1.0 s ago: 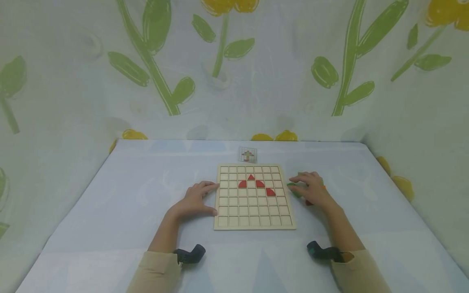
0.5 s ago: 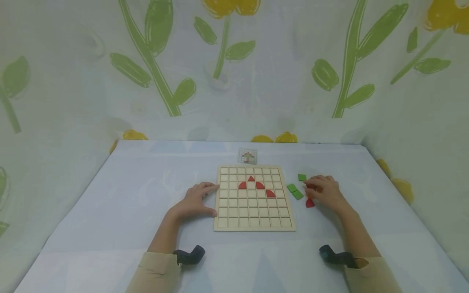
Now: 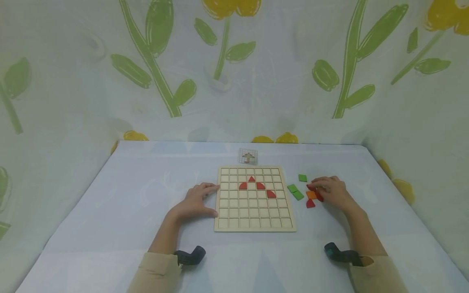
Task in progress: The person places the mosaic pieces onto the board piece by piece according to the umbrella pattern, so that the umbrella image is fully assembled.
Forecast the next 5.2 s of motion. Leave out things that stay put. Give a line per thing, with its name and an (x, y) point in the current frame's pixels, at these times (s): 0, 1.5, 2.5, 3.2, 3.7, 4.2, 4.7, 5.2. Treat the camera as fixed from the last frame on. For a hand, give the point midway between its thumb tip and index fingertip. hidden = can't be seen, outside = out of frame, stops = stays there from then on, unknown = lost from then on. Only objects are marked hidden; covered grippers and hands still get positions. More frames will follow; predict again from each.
red quarter-circle tile: (311, 187) (300, 183) (280, 179) (264, 180) (252, 181) (239, 191) (234, 194) (233, 194)
right hand: (314, 189) (301, 185) (280, 182) (263, 183) (251, 185) (238, 193) (232, 195) (231, 195)

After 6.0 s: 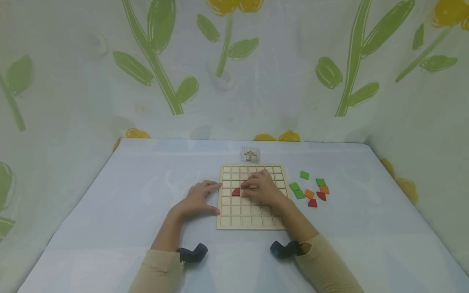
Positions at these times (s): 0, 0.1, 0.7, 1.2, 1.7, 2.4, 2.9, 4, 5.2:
red quarter-circle tile: (321, 196) (321, 196) (321, 196) (321, 196) (321, 196) (321, 196) (321, 195) (313, 197) (279, 199)
right hand: (240, 192) (243, 191) (254, 190) (269, 192) (286, 193) (308, 193) (318, 196) (312, 200) (276, 204)

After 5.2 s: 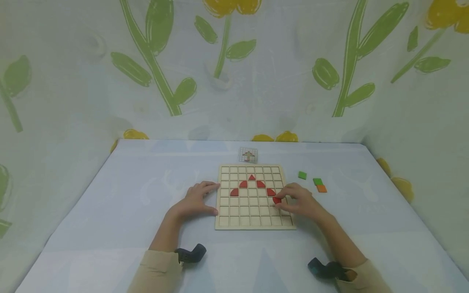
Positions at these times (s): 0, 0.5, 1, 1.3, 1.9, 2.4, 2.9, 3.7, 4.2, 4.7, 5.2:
red quarter-circle tile: (277, 199) (261, 205) (250, 214) (247, 219) stops
right hand: (274, 204) (258, 210) (247, 219) (243, 223) (242, 225) (246, 223) (256, 218) (280, 208) (299, 204) (309, 203) (307, 208)

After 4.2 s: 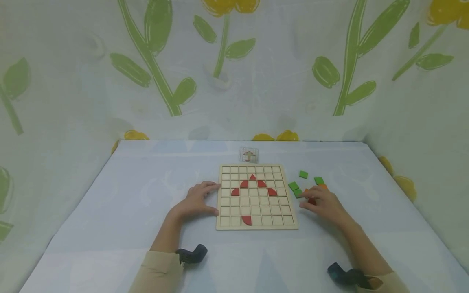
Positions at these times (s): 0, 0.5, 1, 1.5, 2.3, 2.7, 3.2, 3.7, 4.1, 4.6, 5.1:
red quarter-circle tile: (311, 202) (311, 202) (309, 206) (303, 207) (299, 209) (297, 209) (287, 209) (275, 211) (267, 216) (260, 218) (256, 220)
right hand: (300, 203) (310, 202) (309, 207) (303, 209) (295, 212) (293, 212) (283, 212) (270, 215) (262, 219) (255, 223) (251, 224)

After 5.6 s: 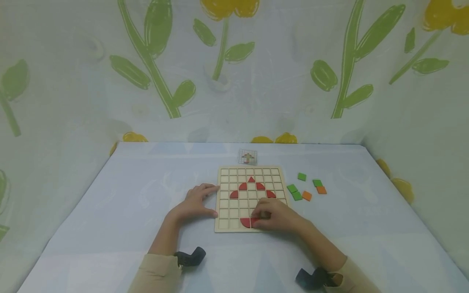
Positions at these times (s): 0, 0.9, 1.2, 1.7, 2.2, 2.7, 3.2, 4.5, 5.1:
orange square tile: (307, 195) hidden hidden hidden (307, 194) (306, 192) (302, 189) (277, 188) (264, 188)
right hand: (250, 223) (275, 200) (285, 197) (300, 194) (306, 196) (305, 193) (301, 191) (274, 190) (261, 192)

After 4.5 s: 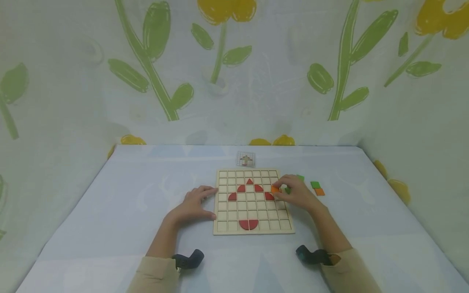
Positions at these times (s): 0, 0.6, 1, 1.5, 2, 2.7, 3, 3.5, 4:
orange square tile: (275, 190) (262, 190) (254, 194) (251, 196) stops
right hand: (272, 192) (259, 193) (251, 196) (248, 198) (247, 198) (252, 196) (264, 194) (280, 191) (297, 191)

